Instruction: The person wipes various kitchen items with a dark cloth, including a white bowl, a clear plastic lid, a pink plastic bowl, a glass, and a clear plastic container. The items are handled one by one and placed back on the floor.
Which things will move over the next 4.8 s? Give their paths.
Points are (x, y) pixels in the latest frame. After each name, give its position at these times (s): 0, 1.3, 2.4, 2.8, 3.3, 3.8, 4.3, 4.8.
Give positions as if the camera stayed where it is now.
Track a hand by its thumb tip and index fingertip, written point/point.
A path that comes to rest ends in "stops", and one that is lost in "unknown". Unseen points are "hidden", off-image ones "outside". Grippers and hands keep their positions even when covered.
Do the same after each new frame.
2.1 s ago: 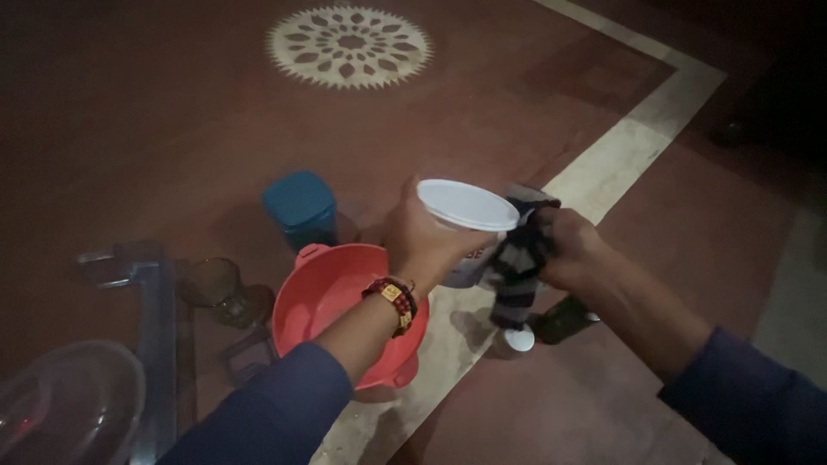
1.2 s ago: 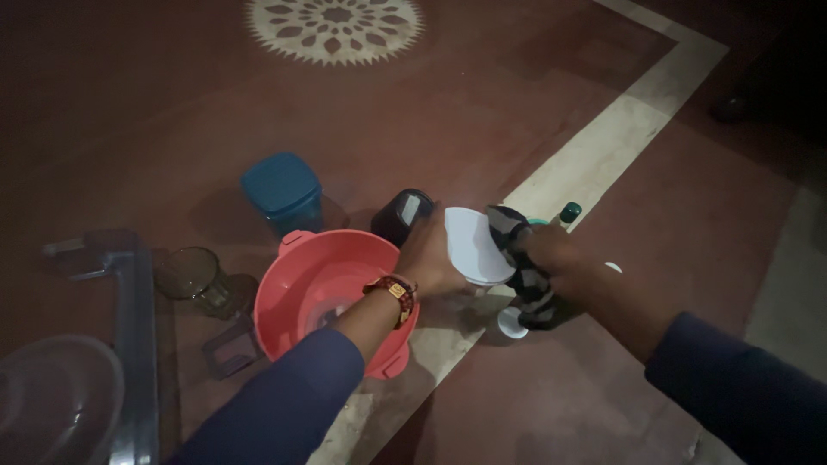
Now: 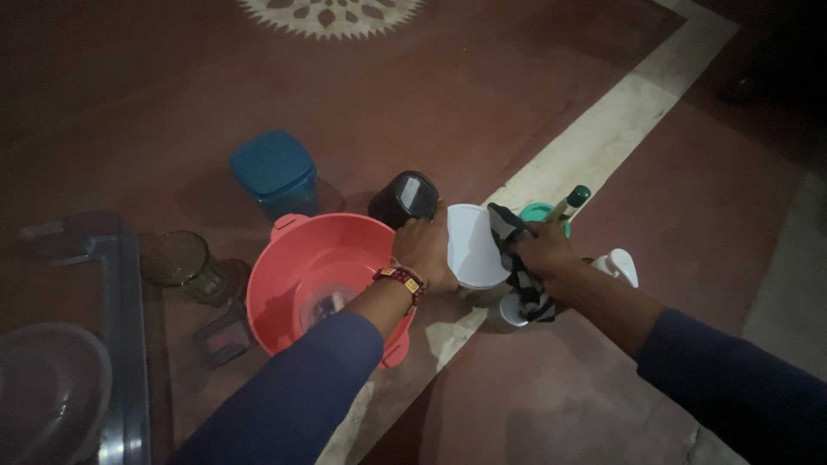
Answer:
dark striped cloth: (519, 261) (460, 239) (475, 247) (457, 261) (461, 236) (460, 241) (456, 267) (460, 219)
white lidded tub: (474, 251) (469, 260) (457, 255) (465, 249) (467, 262) (463, 262) (462, 250) (465, 266)
left hand: (454, 290)/(435, 198) (434, 231)/(436, 229) stops
right hand: (510, 244)/(506, 239) (495, 286)/(448, 247) (482, 252)/(483, 244) (472, 275)/(451, 257) (469, 248)/(459, 237) (468, 240)/(465, 232) (465, 273)/(456, 261) (476, 254)/(450, 224)

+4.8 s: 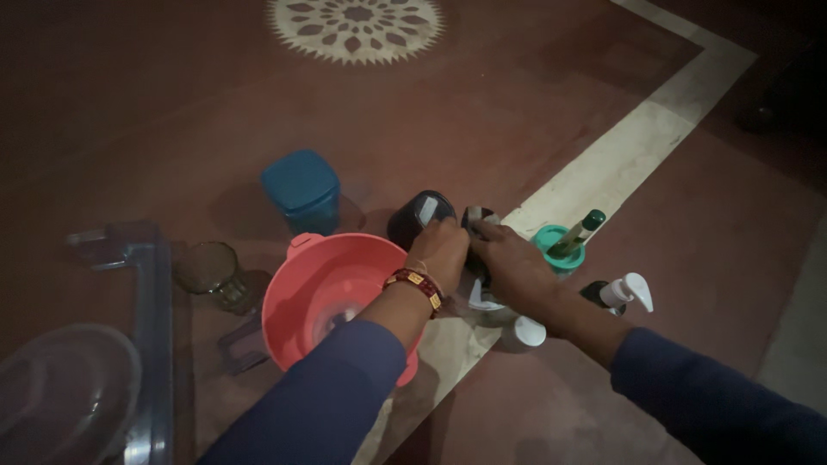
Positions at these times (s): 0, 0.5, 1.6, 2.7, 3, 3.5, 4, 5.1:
dark striped cloth: (478, 239) (486, 297) (435, 267) (386, 282) (384, 285) (431, 238) (403, 267) (404, 272)
white lidded tub: (482, 284) (475, 268) (453, 388) stops
small clear plastic container: (336, 318) (336, 318) (336, 318) (354, 333) (361, 330) (357, 258) (374, 230) (359, 225)
left hand: (451, 252)/(456, 246) (456, 252)/(456, 247) (346, 257)/(350, 254) (349, 311)/(345, 285) (354, 340)/(349, 312) (367, 295)/(341, 229) (395, 267)/(366, 199) (373, 259)/(339, 192)
right hand: (493, 274)/(469, 243) (483, 277)/(491, 269) (423, 263)/(403, 239) (384, 272)/(374, 253) (382, 281)/(374, 261) (433, 212)/(437, 203) (392, 257)/(397, 198) (407, 229)/(398, 241)

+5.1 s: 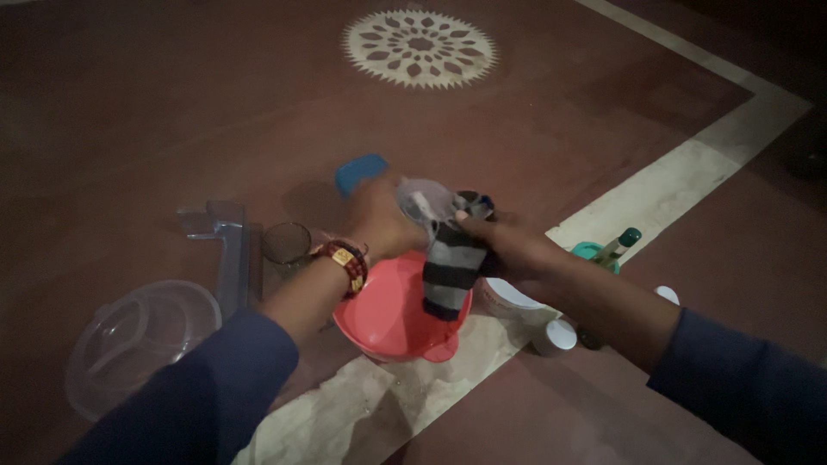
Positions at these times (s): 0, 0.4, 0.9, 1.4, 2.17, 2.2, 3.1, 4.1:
dark striped cloth: (456, 256) (500, 245) (467, 243) (477, 252) (503, 263) (503, 263) (520, 202) (492, 242)
small clear plastic container: (425, 207) (462, 227) (439, 194) (453, 209) (460, 216) (460, 216) (441, 191) (468, 165)
left hand: (430, 241)/(404, 184) (462, 257)/(460, 214) (434, 216)/(437, 199) (448, 230)/(451, 206) (446, 185)/(449, 222) (447, 186)/(450, 222) (436, 190)/(436, 211) (471, 172)/(452, 186)
right hand: (463, 217)/(453, 229) (492, 190)/(472, 207) (470, 192)/(453, 203) (475, 192)/(450, 213) (487, 182)/(460, 221) (489, 180)/(460, 222) (535, 158)/(512, 181) (501, 188)/(479, 208)

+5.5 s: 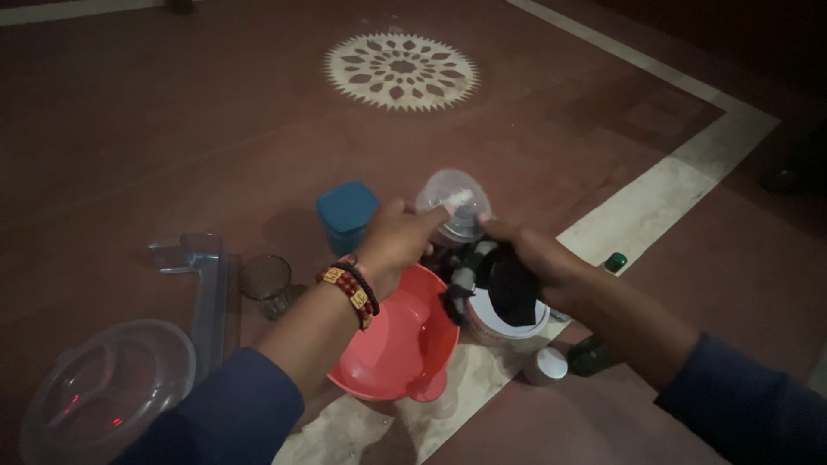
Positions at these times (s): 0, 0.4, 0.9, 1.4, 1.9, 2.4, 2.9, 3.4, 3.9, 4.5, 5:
dark striped cloth: (491, 278) (486, 279) (491, 283) (500, 278) (533, 273) (530, 277) (510, 290) (437, 304) (475, 313) (480, 309) (456, 255)
small clear plastic container: (454, 207) (447, 204) (427, 258) (440, 262) (497, 286) (498, 290) hidden hidden hidden hidden (513, 305)
pink plastic bowl: (393, 335) (393, 335) (393, 335) (393, 335) (393, 335) (393, 335) (393, 335) (393, 335) (383, 329) (371, 320) (371, 320)
left hand: (453, 207)/(434, 221) (446, 207)/(427, 217) (416, 249)/(407, 262) (426, 247)/(418, 258) (494, 283)/(483, 295) (495, 273)/(488, 286) (491, 265)/(483, 268) (405, 320)/(399, 320) (440, 302)/(427, 303) (458, 296)/(448, 297) (381, 247)/(366, 253)
right hand: (481, 219)/(463, 244) (474, 226)/(467, 251) (477, 235)/(474, 256) (489, 221)/(489, 243) (528, 230)/(541, 251) (527, 252)/(543, 231) (497, 261)/(508, 245) (421, 271)/(427, 247) (454, 285)/(463, 260) (463, 276)/(460, 253) (445, 210)/(454, 187)

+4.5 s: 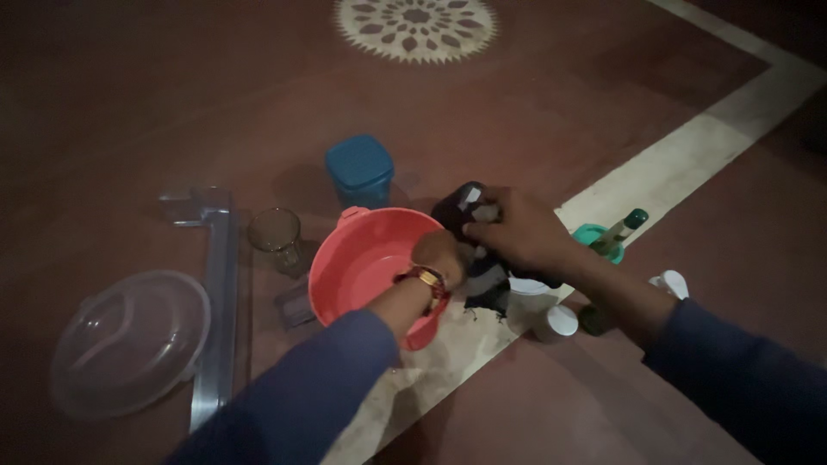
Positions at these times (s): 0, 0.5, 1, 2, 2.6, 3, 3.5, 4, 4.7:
dark striped cloth: (488, 265) (466, 209) (443, 115) (430, 140) (484, 167) (474, 163) (488, 125) (511, 195) (564, 239)
pink plastic bowl: (380, 275) (380, 264) (418, 232) (419, 228) (425, 195) (395, 121) (409, 114) (447, 144) (467, 198)
left hand: (467, 256)/(457, 257) (390, 203)/(375, 208) (397, 89)/(413, 151) (392, 118)/(403, 158) (386, 110)/(384, 174) (319, 54)/(354, 77) (336, 51)/(361, 108) (379, 51)/(389, 119) (367, 135)/(380, 150)
right hand: (472, 232)/(470, 210) (455, 161)/(464, 138) (447, 167)/(433, 129) (441, 186)/(417, 174) (494, 131)/(471, 125) (478, 139)/(461, 121) (489, 89)/(480, 59) (516, 112)/(488, 134) (535, 132)/(501, 158)

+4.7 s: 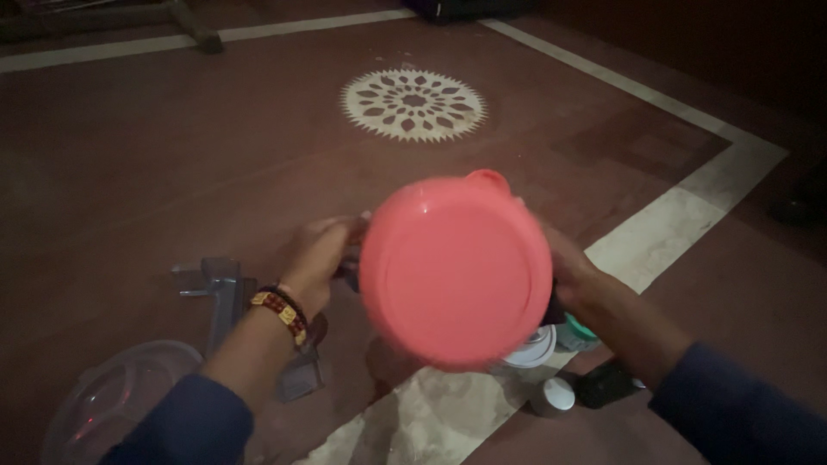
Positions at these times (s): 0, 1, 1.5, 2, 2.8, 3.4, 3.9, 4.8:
dark striped cloth: (553, 304) (441, 217) (486, 282) (493, 309) (464, 316) (492, 265) (517, 253) (488, 247)
pink plastic bowl: (455, 271) (400, 299) (411, 282) (421, 260) (441, 230) (422, 245) (425, 257) (430, 287)
left hand: (365, 211)/(377, 222) (407, 210)/(386, 222) (399, 196)/(385, 216) (361, 176)/(365, 196) (396, 164)/(390, 194) (433, 194)/(409, 220) (398, 173)/(369, 228) (396, 193)/(349, 184)
right hand: (518, 205)/(489, 227) (438, 252)/(428, 227) (487, 230)/(458, 241) (522, 256)/(479, 261) (478, 271)/(448, 264) (508, 228)/(492, 227) (545, 229)/(528, 228) (472, 219)/(472, 243)

